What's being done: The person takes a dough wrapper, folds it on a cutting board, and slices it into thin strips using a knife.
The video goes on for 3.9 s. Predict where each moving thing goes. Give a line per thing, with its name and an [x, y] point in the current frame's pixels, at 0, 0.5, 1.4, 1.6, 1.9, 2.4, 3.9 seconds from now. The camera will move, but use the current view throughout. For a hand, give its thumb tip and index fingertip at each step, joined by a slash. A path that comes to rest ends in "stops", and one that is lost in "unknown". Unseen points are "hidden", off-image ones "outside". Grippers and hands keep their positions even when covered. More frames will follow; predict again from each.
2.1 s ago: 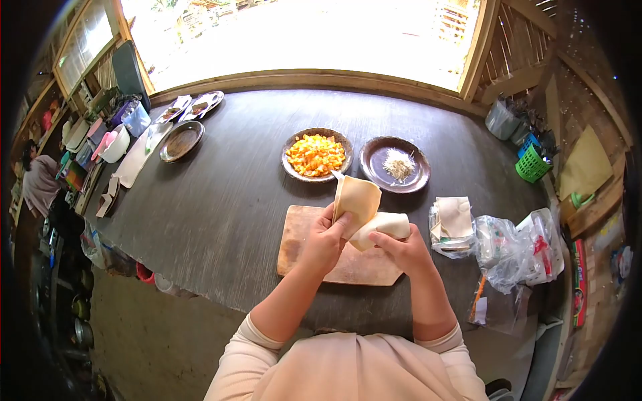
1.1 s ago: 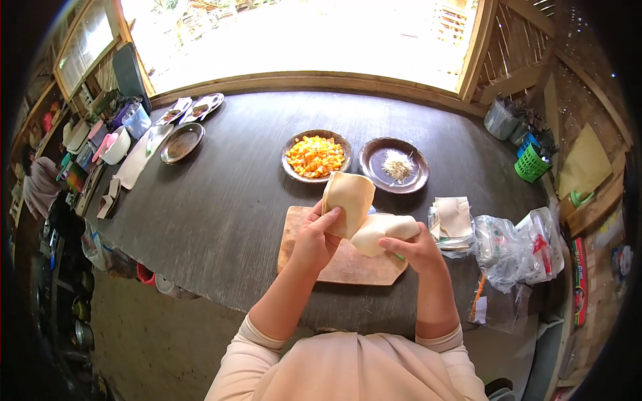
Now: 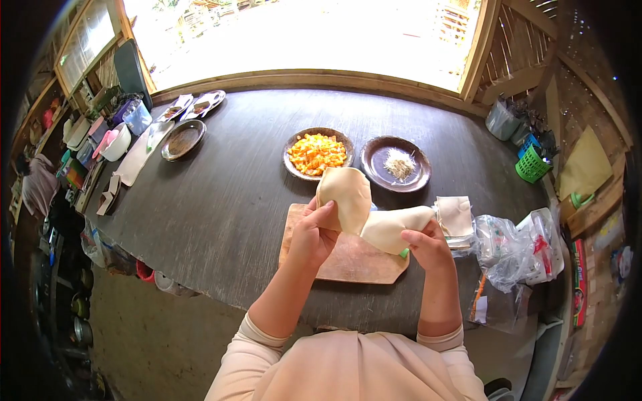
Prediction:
small stack of dough wrappers: [345, 198] [343, 198] [341, 198] [341, 198] [340, 198] [340, 200] [373, 218]
single dough wrapper: [395, 228] [398, 227] [401, 227] [403, 227] [414, 222] [464, 194] [459, 217]
left hand: [330, 199]/[338, 184] [326, 198]/[332, 183] [325, 198]/[331, 183] [325, 198]/[331, 183] [326, 198]/[332, 183] [328, 199]/[334, 183] [367, 218]/[379, 211]
right hand: [405, 232]/[394, 217] [408, 231]/[399, 216] [418, 228]/[409, 214] [421, 226]/[412, 212] [434, 219]/[424, 204] [463, 193]/[461, 190] [374, 226]/[375, 212]

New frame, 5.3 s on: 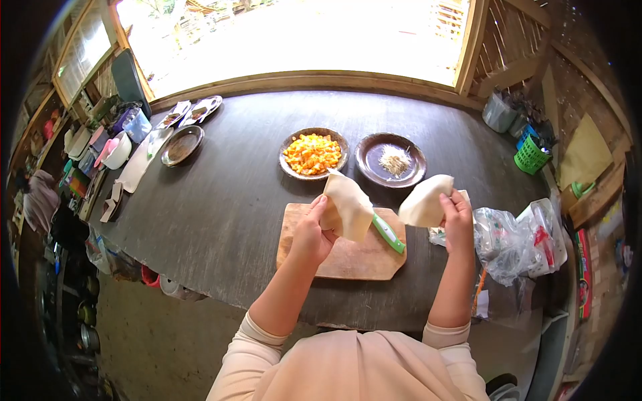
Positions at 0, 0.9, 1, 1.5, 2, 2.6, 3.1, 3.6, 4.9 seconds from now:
small stack of dough wrappers: [347, 207] [351, 211] [351, 212] [357, 216] [359, 237] [334, 241] stops
single dough wrapper: [426, 202] [451, 210] stops
green-handled knife: [375, 217] [375, 217] [375, 217] [375, 217] [358, 201] [386, 205] [383, 209] [369, 218] [354, 242]
left hand: [322, 195]/[333, 188] [337, 206]/[341, 191] [337, 206]/[342, 191] [344, 209]/[352, 200] [348, 224]/[356, 215] [312, 249]/[316, 232] [332, 266]/[341, 238] [320, 268]/[335, 237] [341, 260]/[336, 236]
right hand: [443, 193]/[434, 187] [469, 196]/[472, 191] [458, 198]/[458, 196] [409, 216]/[415, 210] [378, 231]/[380, 210] [389, 217]/[394, 212] [386, 221]/[388, 226] [379, 231]/[379, 223] [375, 262]/[364, 245]

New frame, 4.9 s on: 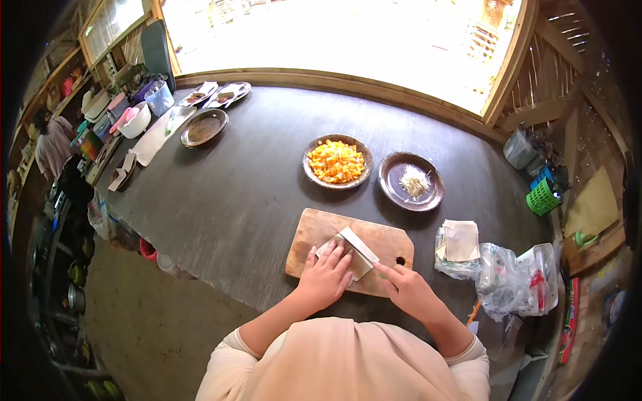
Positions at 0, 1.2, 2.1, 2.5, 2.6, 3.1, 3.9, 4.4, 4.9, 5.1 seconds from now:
green-handled knife: [369, 262] [362, 258] [358, 254] [352, 248] [351, 247] [360, 257] [364, 259] [369, 257] [354, 265] [353, 264]
left hand: [349, 273]/[348, 249] [349, 273]/[350, 247] [350, 272]/[350, 246] [350, 272]/[349, 247] [351, 273]/[349, 247] [350, 272]/[350, 247] [350, 276]/[352, 254] [354, 280]/[360, 266] [343, 270]/[339, 254] [343, 270]/[339, 255]
right hand: [383, 281]/[376, 263] [373, 266]/[362, 244] [371, 264]/[359, 246] [363, 257]/[351, 239] [363, 257]/[351, 238] [374, 266]/[362, 249] [370, 261]/[360, 243] [375, 262]/[365, 241] [363, 270]/[351, 251] [362, 271]/[350, 252]

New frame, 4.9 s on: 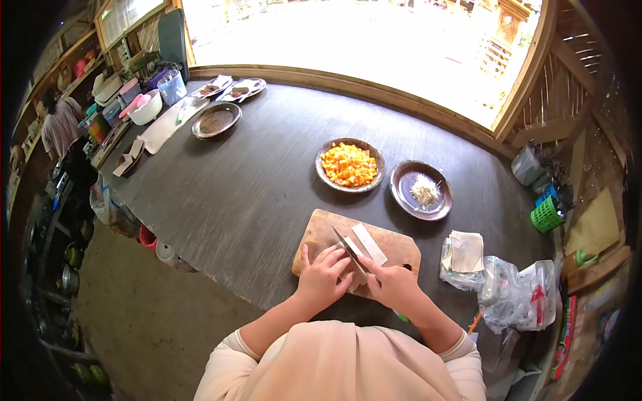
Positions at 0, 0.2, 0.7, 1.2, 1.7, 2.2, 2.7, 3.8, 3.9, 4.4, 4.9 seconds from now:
green-handled knife: [363, 269] [363, 268] [361, 267] [359, 262] [357, 261] [359, 262] [364, 270] [367, 276] [364, 273] [366, 264] [353, 277]
left hand: [350, 273]/[347, 258] [350, 273]/[347, 259] [349, 274]/[346, 259] [351, 274]/[346, 261] [351, 273]/[345, 261] [355, 284]/[356, 277] [356, 282]/[355, 277] [356, 282]/[357, 276] [356, 282]/[358, 276] [343, 282]/[340, 264] [344, 284]/[334, 259]
right hand: [371, 274]/[360, 254] [370, 275]/[359, 256] [368, 273]/[358, 256] [366, 268]/[356, 252] [366, 269]/[355, 252] [368, 270]/[357, 252] [374, 279]/[364, 261] [377, 285]/[368, 267] [373, 279]/[363, 261] [368, 269]/[360, 248] [358, 280]/[347, 262]

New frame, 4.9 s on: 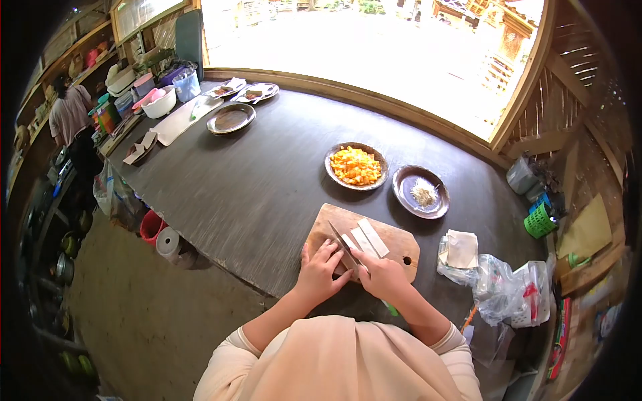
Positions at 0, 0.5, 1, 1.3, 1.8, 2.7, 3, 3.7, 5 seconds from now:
small stack of dough wrappers: [354, 248] [354, 249] [352, 249] [352, 249] [353, 247] [355, 250] [359, 249] [364, 251] [370, 249]
green-handled knife: [358, 264] [358, 264] [355, 260] [360, 268] [359, 267] [380, 254] [406, 248] [403, 245] [415, 250]
left hand: [350, 271]/[341, 248] [350, 270]/[341, 248] [350, 271]/[341, 247] [350, 270]/[340, 249] [353, 278]/[351, 271] [355, 277]/[355, 269] [358, 281]/[360, 269] [348, 264]/[349, 256] [368, 247]/[369, 231]
right hand: [363, 266]/[353, 249] [361, 266]/[353, 249] [358, 262]/[348, 245] [364, 270]/[355, 252] [364, 271]/[357, 254] [381, 254]/[382, 236] [403, 248]/[408, 230] [396, 249]/[405, 234] [367, 265]/[372, 242]

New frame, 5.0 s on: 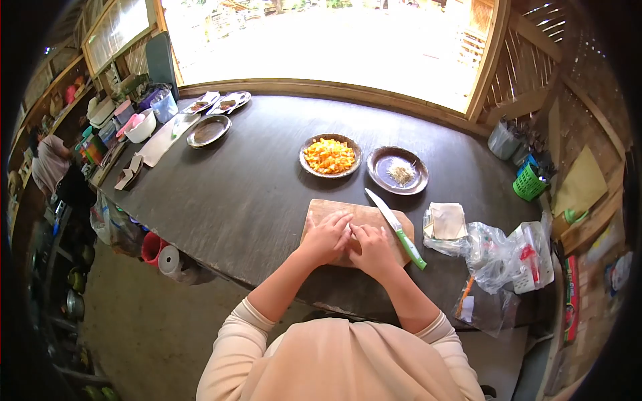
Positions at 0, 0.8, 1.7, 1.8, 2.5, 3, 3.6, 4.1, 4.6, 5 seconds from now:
small stack of dough wrappers: [350, 232] [347, 232] [343, 232] [343, 231] [343, 235] [344, 236] [345, 233] [345, 233] [337, 224] [328, 214]
left hand: [347, 230]/[347, 215] [338, 237]/[340, 231] [329, 227]/[337, 220] [330, 233]/[336, 223] [337, 240]/[339, 218] [325, 239]/[329, 220] [324, 229]/[327, 218] [334, 237]/[335, 222] [326, 227]/[328, 218] [316, 217]/[318, 209]
right hand: [350, 247]/[350, 225] [358, 236]/[356, 229] [357, 234]/[356, 229] [356, 237]/[355, 231] [356, 239]/[353, 227] [369, 242]/[364, 227] [369, 240]/[364, 223] [364, 239]/[360, 224] [355, 229]/[351, 221] [346, 214]/[342, 208]

